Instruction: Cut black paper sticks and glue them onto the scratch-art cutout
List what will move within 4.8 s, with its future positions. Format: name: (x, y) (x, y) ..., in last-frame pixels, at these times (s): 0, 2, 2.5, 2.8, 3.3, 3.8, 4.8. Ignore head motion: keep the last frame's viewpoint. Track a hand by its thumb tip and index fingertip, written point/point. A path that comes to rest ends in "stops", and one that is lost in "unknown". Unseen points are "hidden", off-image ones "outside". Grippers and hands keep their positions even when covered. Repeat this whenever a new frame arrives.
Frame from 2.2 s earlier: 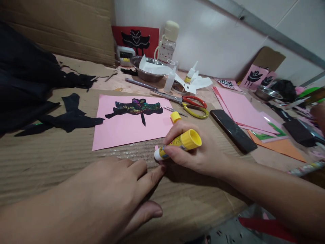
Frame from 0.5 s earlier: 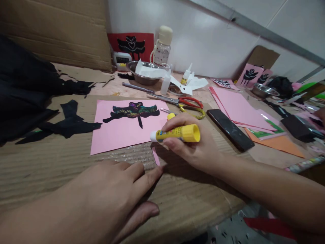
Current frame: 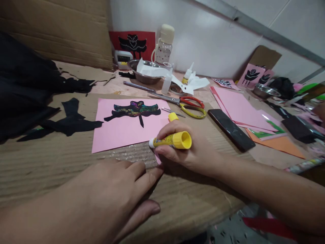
yellow glue stick: (171, 141) (177, 150) (179, 143) (173, 142) (173, 150) (192, 149) (199, 128)
small black paper stick with pink back: (157, 157) (158, 154) (161, 151) (161, 151) (160, 152) (159, 156) (159, 156)
left hand: (153, 200)/(162, 174) (150, 181)/(155, 156) (147, 182)/(146, 167) unknown
right hand: (151, 148)/(159, 144) (159, 157)/(169, 155) (158, 140)/(171, 140) (155, 139)/(167, 140) (151, 150)/(165, 148) (172, 163)/(166, 160) (168, 161)/(164, 166)

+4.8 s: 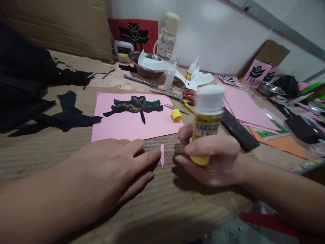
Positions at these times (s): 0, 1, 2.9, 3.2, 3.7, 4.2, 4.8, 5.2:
yellow glue stick: (206, 126) (188, 153) (187, 133) (208, 84) (195, 105) (191, 105) (191, 116) (192, 112)
left hand: (150, 168)/(158, 162) (146, 166)/(158, 158) (151, 172)/(161, 166) (149, 170)/(158, 169) (145, 165)/(155, 166) (146, 164)/(156, 166) (147, 166)/(157, 169) (147, 165)/(158, 169)
right hand: (171, 161)/(167, 165) (166, 168)/(168, 161) (166, 146)/(166, 134) (199, 105)/(202, 91) (181, 110)/(186, 107) (185, 102)/(187, 110) (192, 124)/(190, 115) (185, 115)/(187, 115)

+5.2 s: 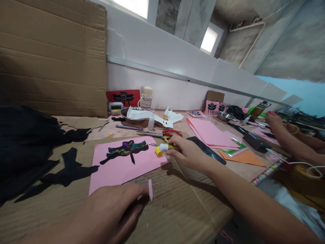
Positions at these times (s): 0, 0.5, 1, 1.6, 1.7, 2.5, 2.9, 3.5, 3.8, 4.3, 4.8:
yellow glue stick: (169, 147) (169, 147) (169, 154) (167, 153) (167, 152) (168, 147) (161, 141) (132, 125) stops
yellow glue stick cap: (158, 151) (158, 151) (158, 151) (158, 151) (157, 150) (161, 145) (154, 137) (133, 116) (131, 118) stops
metal tweezers: (153, 144) (153, 144) (153, 144) (153, 144) (153, 144) (153, 144) (153, 144) (153, 144) (153, 144) (154, 147) (161, 170)
left hand: (137, 203)/(148, 205) (138, 202)/(149, 204) (137, 203)/(147, 205) (137, 202)/(146, 205) (138, 202)/(147, 205) (137, 203)/(146, 205) (138, 204)/(147, 205) (138, 204)/(146, 206) (138, 205)/(148, 205) (138, 194)/(141, 199) (135, 195)/(147, 198)
right hand: (164, 150)/(166, 150) (163, 153)/(163, 149) (164, 159)/(157, 146) (163, 156)/(157, 148) (164, 154)/(157, 148) (167, 153)/(156, 138) (155, 144)/(152, 134) (127, 124)/(130, 121) (129, 127)/(132, 116) (159, 147)/(157, 147) (163, 169)/(162, 173)

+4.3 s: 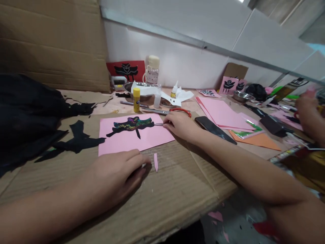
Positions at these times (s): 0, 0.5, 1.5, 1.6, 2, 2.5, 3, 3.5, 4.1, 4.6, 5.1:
small black paper stick with pink back: (156, 162) (156, 162) (156, 162) (156, 162) (155, 160) (150, 163) (151, 164) (149, 162) (154, 179) (145, 189) (133, 203)
metal tweezers: (160, 124) (167, 146) (161, 169) (160, 169) (159, 167) (159, 161) (158, 160) (169, 136) (174, 126) stops
pink backing sheet: (134, 135) (134, 135) (134, 135) (134, 135) (134, 135) (134, 135) (134, 135) (134, 135) (131, 137) (140, 154) (136, 153)
black multicolored scratch-art cutout: (133, 124) (133, 124) (133, 124) (133, 124) (133, 124) (133, 124) (133, 124) (133, 124) (133, 124) (138, 142) (133, 143)
left hand: (144, 165)/(147, 169) (141, 165)/(152, 168) (141, 167)/(151, 169) (142, 167)/(152, 169) (142, 165)/(152, 165) (146, 165)/(151, 164) (144, 166)/(151, 167) (144, 161)/(145, 169) (146, 173)/(148, 181) (138, 188)/(138, 198) (133, 203)/(142, 211)
right hand: (165, 125)/(163, 125) (169, 145)/(168, 148) (166, 166)/(164, 172) (166, 166)/(163, 171) (165, 163)/(166, 172) (165, 160)/(164, 164) (164, 160)/(161, 164) (170, 139)/(163, 136) (154, 156)/(150, 130) (167, 177)/(156, 168) (133, 202)/(132, 208)

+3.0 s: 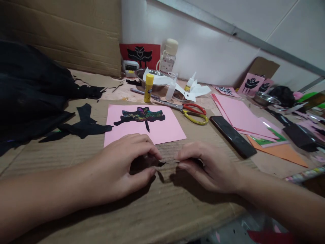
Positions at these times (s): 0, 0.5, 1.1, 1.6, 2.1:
small black paper stick with pink back: (161, 163) (159, 159) (162, 179) (153, 191) (139, 208)
metal tweezers: (173, 161) (186, 134) (193, 124) stops
pink backing sheet: (143, 126) (143, 126) (140, 128) (152, 151) (147, 150)
black multicolored scratch-art cutout: (143, 115) (143, 115) (143, 115) (150, 137) (145, 138)
left hand: (152, 164)/(159, 166) (153, 158)/(153, 167) (154, 171)/(156, 180) (145, 188)/(144, 199) (139, 205)/(147, 215)
right hand: (178, 161)/(174, 166) (185, 138)/(179, 133) (163, 153)/(160, 123) (180, 183)/(168, 169) (142, 211)/(139, 216)

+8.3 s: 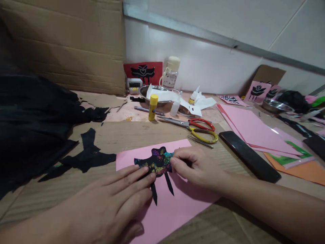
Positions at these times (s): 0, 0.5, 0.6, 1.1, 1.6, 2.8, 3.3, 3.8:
small black paper stick with pink back: (154, 194) (153, 184) (153, 184) (153, 184) (153, 184) (153, 184) hidden hidden
left hand: (142, 220)/(154, 201) (129, 186)/(134, 177) (132, 182)/(135, 185) (153, 189)/(151, 163) unknown
right hand: (170, 161)/(183, 174) (165, 161)/(178, 173) (163, 163)/(175, 174) (163, 165)/(165, 171) (163, 163)/(166, 169) (183, 84)/(183, 82) (186, 82)/(183, 82) unknown

